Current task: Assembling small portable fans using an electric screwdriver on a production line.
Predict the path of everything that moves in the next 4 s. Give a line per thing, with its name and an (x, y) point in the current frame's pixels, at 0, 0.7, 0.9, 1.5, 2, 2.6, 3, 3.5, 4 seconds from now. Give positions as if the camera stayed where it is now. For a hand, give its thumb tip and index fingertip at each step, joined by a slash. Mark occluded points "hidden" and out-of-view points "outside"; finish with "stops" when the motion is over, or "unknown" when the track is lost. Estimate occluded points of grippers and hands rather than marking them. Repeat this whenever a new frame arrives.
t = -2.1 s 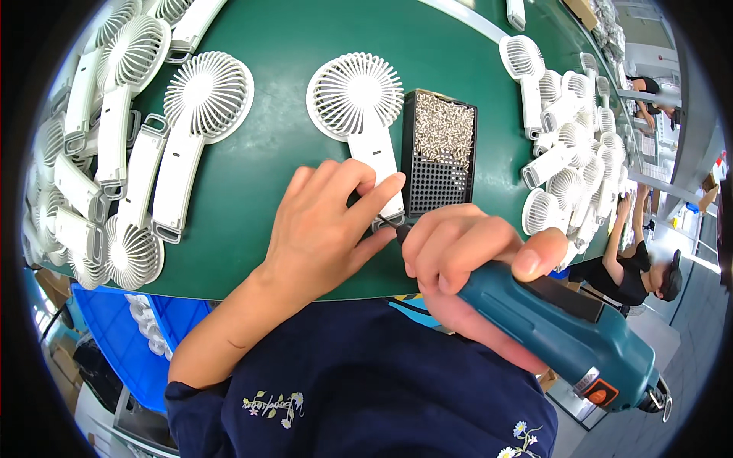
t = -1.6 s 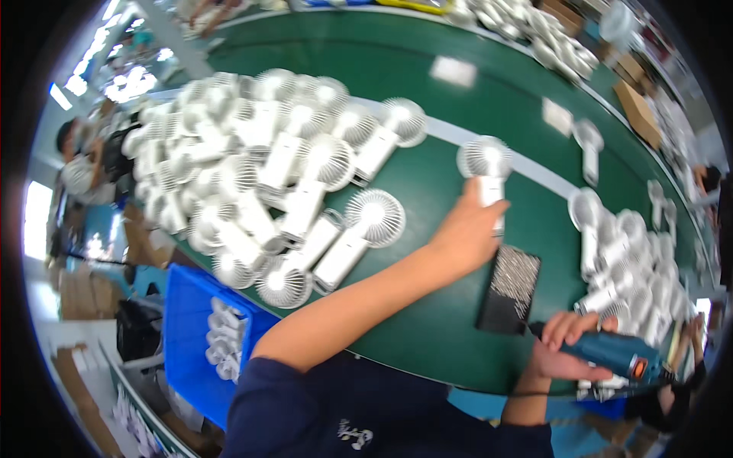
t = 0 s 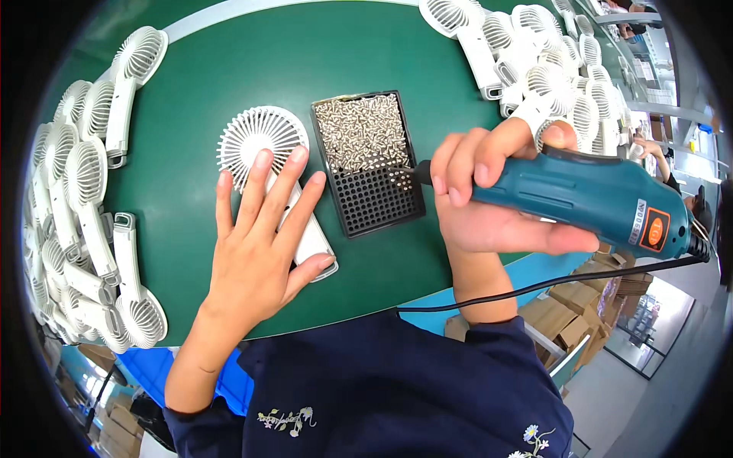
teal electric screwdriver: (573, 197) (565, 211) (562, 268) (499, 295) (571, 236) (566, 197) (535, 310) (441, 359) (461, 337)
white handheld fan: (278, 183) (279, 166) (279, 168) (278, 169) (280, 166) (280, 165) (283, 168) (286, 165) (281, 172)
left hand: (326, 257)/(315, 180) (338, 247)/(312, 156) (343, 241)/(316, 153) (342, 242)/(320, 152) (342, 244)/(320, 154) (340, 242)/(317, 152) (346, 238)/(322, 150) (350, 237)/(327, 154) (335, 257)/(339, 180)
right hand: (594, 267)/(561, 118) (589, 292)/(575, 125) (608, 351)/(610, 189) (544, 380)/(513, 229) (621, 322)/(611, 161) (606, 273)/(562, 113) (585, 393)/(597, 243) (480, 434)/(432, 318) (510, 421)/(482, 276)

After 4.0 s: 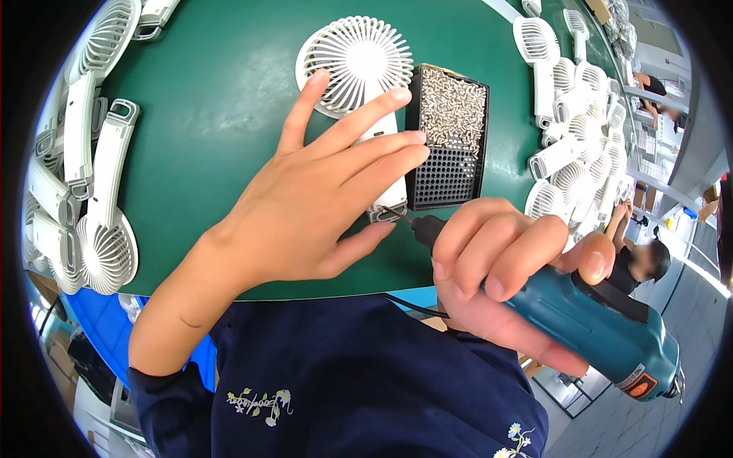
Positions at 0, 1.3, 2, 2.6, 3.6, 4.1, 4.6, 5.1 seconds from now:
teal electric screwdriver: (561, 315) (568, 307) (565, 315) (546, 354) (605, 264) (602, 264) (600, 247) (599, 236)
white handheld fan: (366, 112) (371, 111) (370, 114) (371, 114) outside outside stops
white handheld fan: (158, 9) (158, 9) (158, 9) (158, 9) (158, 9) outside (353, 73) (347, 115)
left hand: (377, 222)/(421, 145) (356, 213)/(408, 168) (363, 210)/(407, 171) (364, 206)/(411, 170) (421, 4)/outside outside (340, 154)/(351, 112) (350, 184)/(379, 147)
right hand: (569, 389)/(622, 264) (575, 378)/(624, 261) (571, 386)/(623, 265) (526, 366)/(574, 303) (604, 300)/(608, 215) (594, 307)/(597, 218) (598, 297)/(621, 199) (591, 301)/(616, 180)

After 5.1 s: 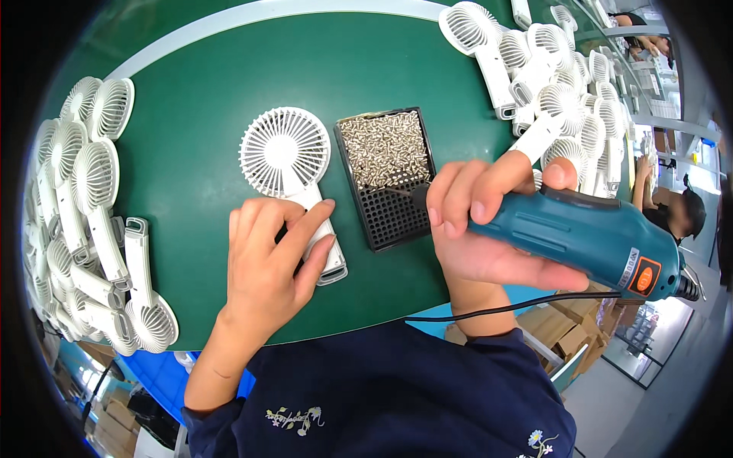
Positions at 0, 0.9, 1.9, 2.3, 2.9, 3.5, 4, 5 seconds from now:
teal electric screwdriver: (567, 235) (550, 264) (497, 361) (489, 357) (542, 305) (537, 274) (490, 320) (502, 242)
left hand: (320, 241)/(327, 207) (357, 252)/(353, 237) (331, 278)/(340, 238) (334, 280)/(344, 237) (333, 278)/(345, 237) (333, 279)/(338, 235) (343, 287)/(334, 267) (344, 291)/(327, 271)
right hand: (580, 306)/(566, 162) (600, 321)/(587, 197) (519, 422)/(508, 332) (521, 415)/(492, 324) (575, 384)/(587, 259) (581, 349)/(569, 205) (549, 376)/(507, 252) (590, 273)/(513, 168)

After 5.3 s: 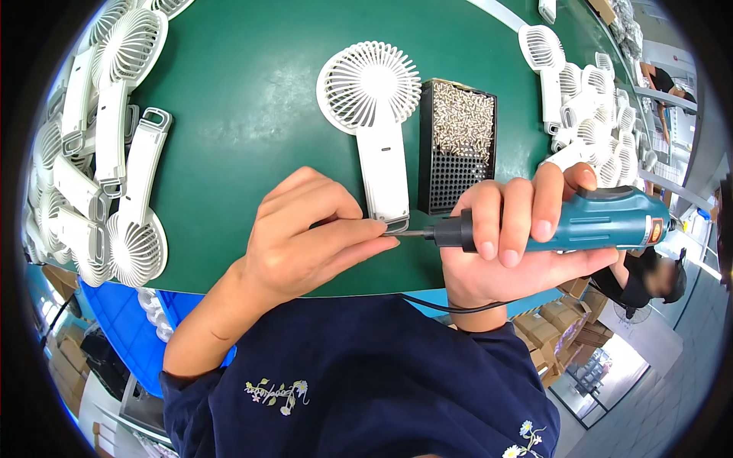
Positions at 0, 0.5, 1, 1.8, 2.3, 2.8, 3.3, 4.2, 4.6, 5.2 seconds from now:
teal electric screwdriver: (567, 223) (572, 305) (555, 333) (611, 251) (592, 248) (594, 252) (566, 220) (574, 208) (587, 222) (568, 208)
white handheld fan: (377, 128) (375, 129) (374, 128) (385, 71) outside outside stops
white handheld fan: (118, 87) (118, 87) (118, 87) (118, 87) (118, 87) (115, 76) (192, 87) (374, 129) (374, 129) (365, 143)
white handheld fan: hidden hidden hidden hidden hidden hidden (119, 27) (192, 65) (267, 34) (274, 115)
left hand: (381, 247)/(374, 222) (384, 248)/(386, 218) (380, 237)/(393, 215) (366, 183)/(389, 128) outside (134, 79)/(101, 57) (186, 119)/(151, 76) (184, 154)/(158, 109) (268, 141)/(267, 82) (283, 192)/(267, 128)
right hand: (622, 257)/(594, 165) (601, 370)/(623, 251) (552, 412)/(586, 270) (607, 299)/(607, 208) (584, 283)/(572, 197) (590, 290)/(576, 203) (567, 270)/(537, 167) (580, 264)/(544, 162) (595, 266)/(576, 180) (574, 251)/(532, 158)

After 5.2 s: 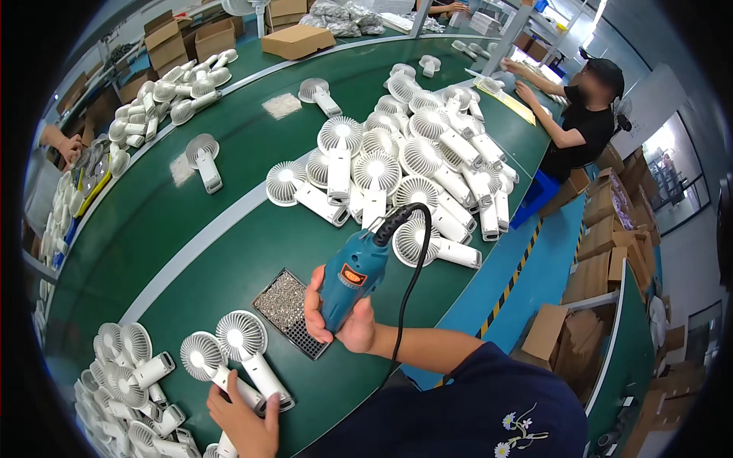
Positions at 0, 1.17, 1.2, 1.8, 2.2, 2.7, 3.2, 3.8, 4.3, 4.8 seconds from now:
teal electric screwdriver: (353, 275) (384, 259) (384, 259) (372, 281) (330, 350) (318, 354) (333, 286) (318, 349) (309, 374) (293, 389)
white handheld fan: (252, 357) (252, 329) (252, 330) (254, 331) (255, 329) stops
white handheld fan: (220, 372) (226, 358) stops
left hand: (264, 395)/(231, 374) (309, 366)/(269, 331) (309, 366)/(269, 331) (314, 370)/(272, 330) (317, 362)/(273, 326) (317, 361)/(273, 326) (317, 363)/(273, 325) (314, 371)/(299, 364) (308, 366)/(296, 359) (307, 365)/(296, 359)
right hand: (370, 300)/(310, 280) (444, 275)/(343, 222) (444, 275)/(342, 223) (438, 298)/(329, 242) (384, 383)/(284, 317) (372, 389)/(275, 327) (392, 291)/(284, 254) (358, 369)/(273, 316) (362, 412)/(260, 348) (328, 421)/(261, 368)

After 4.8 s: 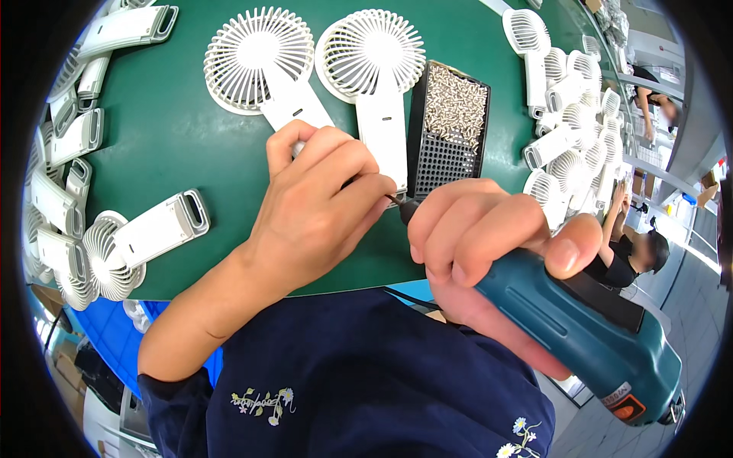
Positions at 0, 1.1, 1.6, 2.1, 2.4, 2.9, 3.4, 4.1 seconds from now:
teal electric screwdriver: (550, 315) (597, 256) (586, 284) (561, 266) (558, 284) (609, 204) (605, 213) (603, 199)
left hand: (375, 202)/(387, 190) (380, 211)/(388, 186) (352, 204)/(369, 168) (331, 196)/(344, 147) (331, 197)/(345, 148) (324, 199)/(342, 158) (332, 199)/(345, 165) (337, 190)/(351, 163)
right hand: (566, 384)/(579, 262) (638, 315)/(653, 198) (606, 358)/(641, 225) (572, 361)/(619, 187) (565, 364)/(610, 188) (622, 280)/(642, 153) (614, 279)/(631, 159) (617, 264)/(624, 144)

